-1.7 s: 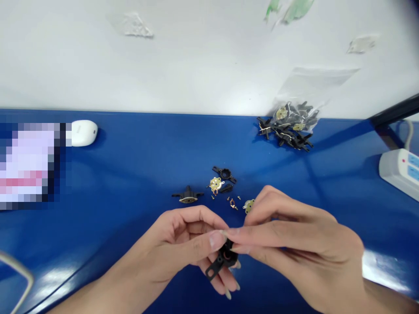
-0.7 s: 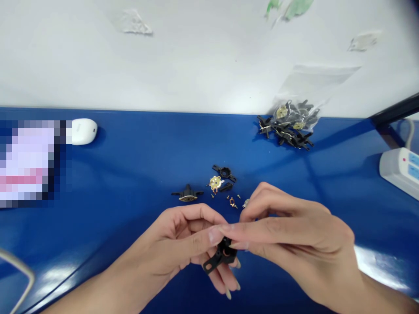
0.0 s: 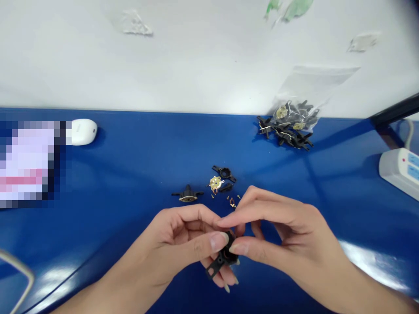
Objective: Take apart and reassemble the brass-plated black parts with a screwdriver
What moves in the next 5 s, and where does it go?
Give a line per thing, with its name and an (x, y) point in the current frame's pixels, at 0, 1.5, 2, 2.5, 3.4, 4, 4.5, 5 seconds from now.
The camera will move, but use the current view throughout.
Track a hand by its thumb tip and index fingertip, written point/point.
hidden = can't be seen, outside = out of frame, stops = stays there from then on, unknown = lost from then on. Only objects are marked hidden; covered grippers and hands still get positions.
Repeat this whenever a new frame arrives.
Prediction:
black plastic housing: (225, 253) (225, 236) (224, 233) (224, 234) (224, 234) (224, 237) (222, 234) (217, 231)
left hand: (236, 235)/(237, 246) (247, 218)/(240, 198) (226, 232)/(222, 201) (226, 236)/(225, 216) (227, 241)/(226, 221) (224, 243)/(222, 225) (230, 231)/(230, 216) (227, 237)/(221, 224)
right hand: (227, 249)/(219, 227) (236, 237)/(229, 228) (238, 235)/(229, 229) (239, 237)/(228, 229) (240, 240)/(228, 235) (235, 239)/(229, 240) (247, 231)/(227, 241) unknown

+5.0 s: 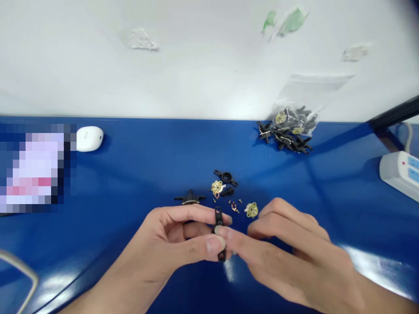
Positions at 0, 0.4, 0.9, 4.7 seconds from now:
left hand: (230, 241)/(224, 228) (234, 238)/(231, 229) (233, 238)/(229, 226) (224, 238)/(222, 200)

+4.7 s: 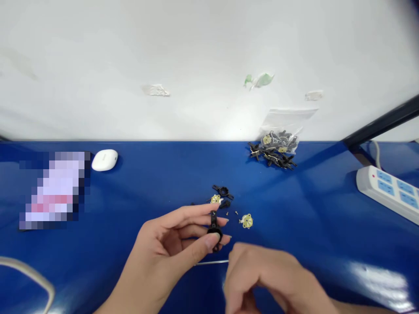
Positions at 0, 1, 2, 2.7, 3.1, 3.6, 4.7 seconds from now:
black plastic housing: (215, 235) (221, 231) (220, 235) (222, 240) (223, 242) (223, 242) (222, 238)
small copper contact ring: hidden (224, 230) (221, 238) (224, 240) (224, 241) (224, 243) (222, 238)
left hand: (223, 238)/(220, 209) (229, 242)/(226, 212) (230, 244)/(231, 216) (234, 251)/(234, 215) (235, 250)/(233, 217) (231, 251)/(229, 214) (234, 256)/(227, 216)
right hand: (229, 297)/(236, 298) (228, 228)/(224, 232) (219, 234)/(224, 234) (222, 234)/(228, 237) (220, 233)/(227, 238) (223, 236)/(224, 239) (247, 222)/(249, 219)

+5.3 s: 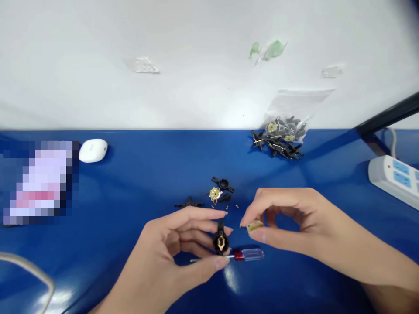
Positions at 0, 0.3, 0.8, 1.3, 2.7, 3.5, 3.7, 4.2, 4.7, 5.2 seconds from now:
black plastic housing: (221, 242) (227, 257) (223, 240) (221, 238) (222, 235) (223, 239) (223, 241) (224, 241) (219, 241) (216, 241)
small copper contact ring: (221, 242) (227, 257) (222, 244) hidden hidden hidden hidden hidden hidden hidden
round brass-coloured plate: (254, 227) (247, 229) (229, 239) (224, 246) (223, 241) (225, 243) (224, 244) (224, 244) (218, 241) (214, 236)
left hand: (235, 262)/(227, 221) (243, 279)/(237, 239) (235, 262)/(228, 222) (236, 259)/(226, 221) (232, 249)/(227, 217) (234, 256)/(228, 216) (233, 259)/(227, 219) (233, 259)/(227, 220) (228, 256)/(220, 214) (225, 245)/(221, 225)
right hand: (249, 236)/(245, 233) (243, 235)/(242, 231) (227, 242)/(231, 235) (220, 247)/(228, 243) (225, 236)/(235, 246) (226, 235)/(235, 246) (226, 237)/(233, 247) (226, 239)/(236, 249) (240, 211)/(245, 224) (242, 228)/(241, 231)

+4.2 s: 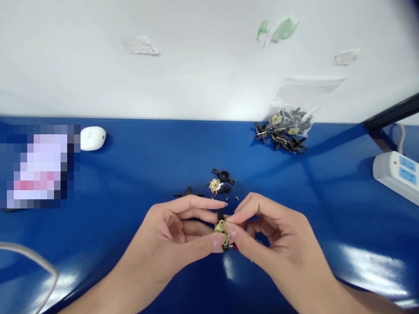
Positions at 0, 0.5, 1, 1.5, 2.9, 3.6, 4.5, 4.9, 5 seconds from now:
black plastic housing: (222, 230) (217, 230) (214, 230) (214, 230) (211, 222) (210, 217) (208, 216) (210, 219) (212, 222)
round brass-coloured plate: (222, 233) (217, 230) (213, 225) (213, 226) (210, 218) (208, 212) (207, 213) (208, 215) (210, 218)
screwdriver with clear purple and red handle: (236, 246) (236, 246) (236, 246) (236, 246) (237, 245) (280, 200) (273, 209) (262, 226) (262, 229)
tiny screw: hidden (239, 216) (239, 216) (236, 214) (234, 211) (234, 211) (221, 239) (203, 246) (201, 248)
left hand: (231, 247)/(226, 210) (226, 244)/(219, 204) (223, 234)/(220, 215) (224, 234)/(219, 213) (222, 223)/(215, 208) (218, 217)/(210, 204) (233, 201)/(218, 185) (220, 217)/(214, 208) (221, 219)/(216, 210)
right hand: (224, 229)/(234, 238) (240, 201)/(244, 214) (241, 219)/(240, 222) (239, 212)/(243, 223) (241, 259)/(243, 248) (271, 203)/(276, 203) (276, 217)/(271, 216) (273, 237)/(265, 239) (274, 242)/(267, 247)

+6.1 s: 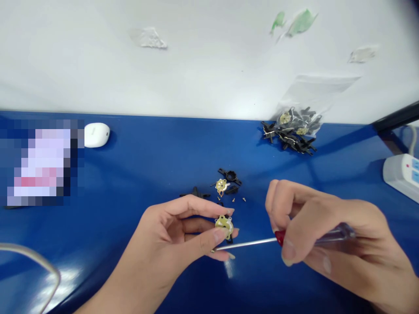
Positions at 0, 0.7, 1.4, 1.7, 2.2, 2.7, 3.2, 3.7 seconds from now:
screwdriver with clear purple and red handle: (281, 237) (284, 239) (282, 247) (283, 251) (288, 253) (291, 254) (288, 255) (282, 255)
tiny screw: (213, 250) (214, 245) (215, 239) (214, 241) (222, 232) (228, 225) stops
left hand: (237, 230)/(231, 218) (235, 224)/(228, 214) (232, 220)/(227, 210) (238, 221)/(229, 208) (234, 231)/(224, 215) (236, 235)/(227, 223) (237, 231)/(233, 224) (237, 231)/(233, 224)
right hand: (287, 261)/(293, 269) (287, 246)/(291, 271) (283, 251)/(282, 275) (282, 242)/(278, 273) unknown

